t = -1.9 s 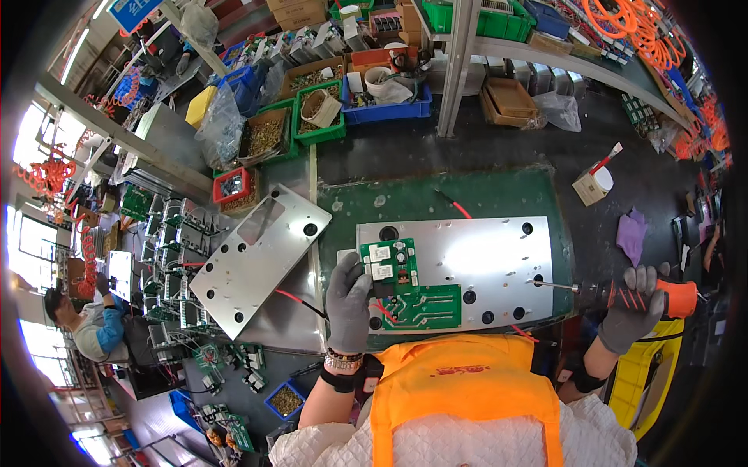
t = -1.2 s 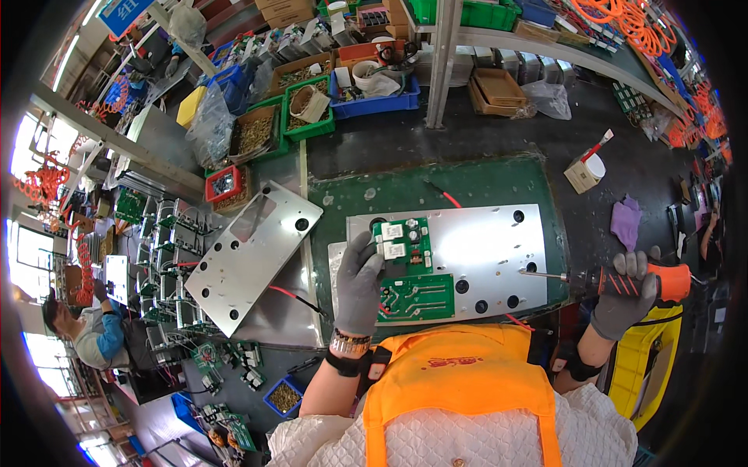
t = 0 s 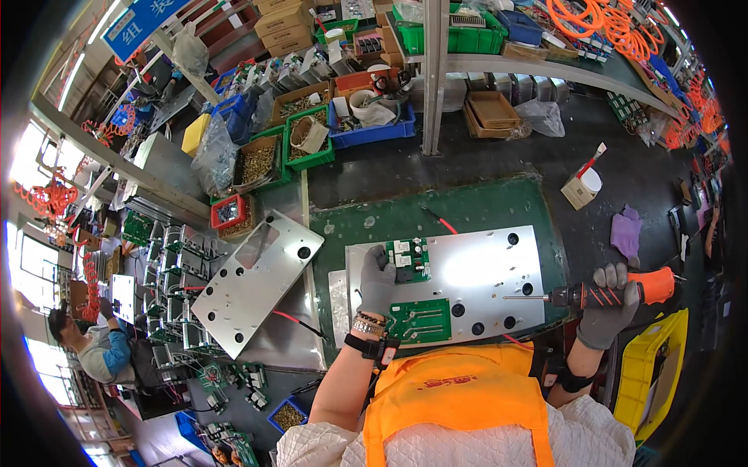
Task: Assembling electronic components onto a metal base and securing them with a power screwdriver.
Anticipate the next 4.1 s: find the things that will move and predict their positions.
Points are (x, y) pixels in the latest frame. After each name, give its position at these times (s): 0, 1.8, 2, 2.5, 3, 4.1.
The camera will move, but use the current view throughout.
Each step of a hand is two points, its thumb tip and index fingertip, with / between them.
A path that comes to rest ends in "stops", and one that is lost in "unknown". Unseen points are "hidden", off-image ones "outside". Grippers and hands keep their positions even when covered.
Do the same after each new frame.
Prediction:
orange power screwdriver: (615, 292) (483, 196) (470, 208) (462, 200) (491, 228) (514, 288)
left hand: (391, 265)/(383, 248) (414, 288)/(416, 262) (414, 287)/(417, 262) (415, 286)/(417, 261) (370, 336)/(371, 320) (293, 412)/(289, 411)
right hand: (630, 286)/(633, 257) (449, 213)/(448, 183) (432, 228)/(430, 200) (428, 219)/(426, 199) (457, 240)/(464, 194) (515, 289)/(510, 239)

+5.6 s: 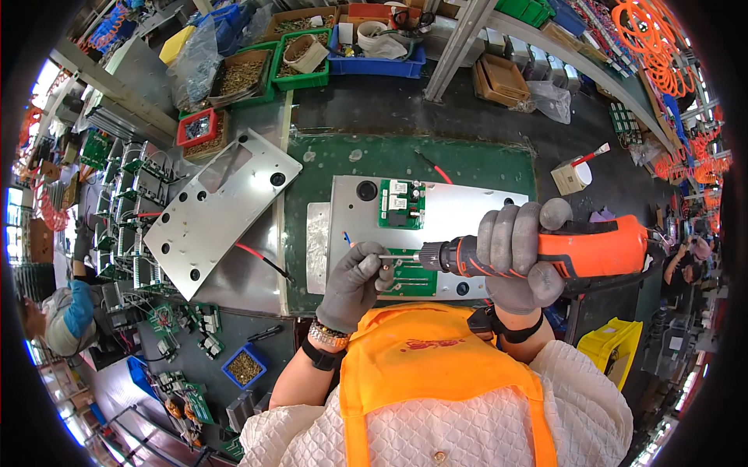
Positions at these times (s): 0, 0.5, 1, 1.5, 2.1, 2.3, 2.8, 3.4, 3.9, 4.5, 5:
orange power screwdriver: (538, 252) (540, 213) (524, 201) (507, 229) (525, 228) (531, 234) (514, 209) (455, 208) (443, 218) (484, 209) (490, 154)
handful of small brass screws: (381, 257) (389, 249) hidden hidden hidden (394, 262) (380, 269) (394, 265) (388, 266) (379, 263) (380, 252)
left hand: (369, 258)/(380, 252) (382, 249)/(394, 248) (393, 264)/(401, 256) (394, 251)/(405, 257) (390, 256)/(395, 254) (394, 264)/(390, 259) (396, 275)/(394, 265) (383, 265)/(394, 263) (387, 268)/(388, 264) (378, 265)/(380, 260) (386, 256)/(387, 246)
right hand: (535, 281)/(550, 207) (543, 228)/(545, 173) (497, 213)/(507, 178) (457, 238)/(465, 219) (505, 253)/(513, 212) (518, 257)/(530, 213) (513, 224)/(512, 185) (408, 222)/(412, 192) (395, 235)/(393, 207) (482, 241)/(477, 191) (488, 157)/(479, 120)

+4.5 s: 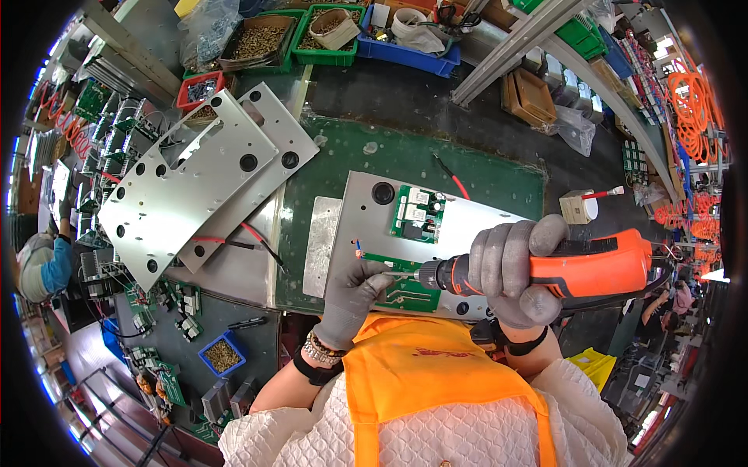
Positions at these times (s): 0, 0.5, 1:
orange power screwdriver: (542, 269) (548, 201) (511, 149)
left hand: (386, 277)/(388, 271) (397, 269)/(398, 257) (382, 262)/(393, 242)
right hand: (535, 302)/(538, 245) (548, 205)/(543, 160) (463, 148)/(474, 120)

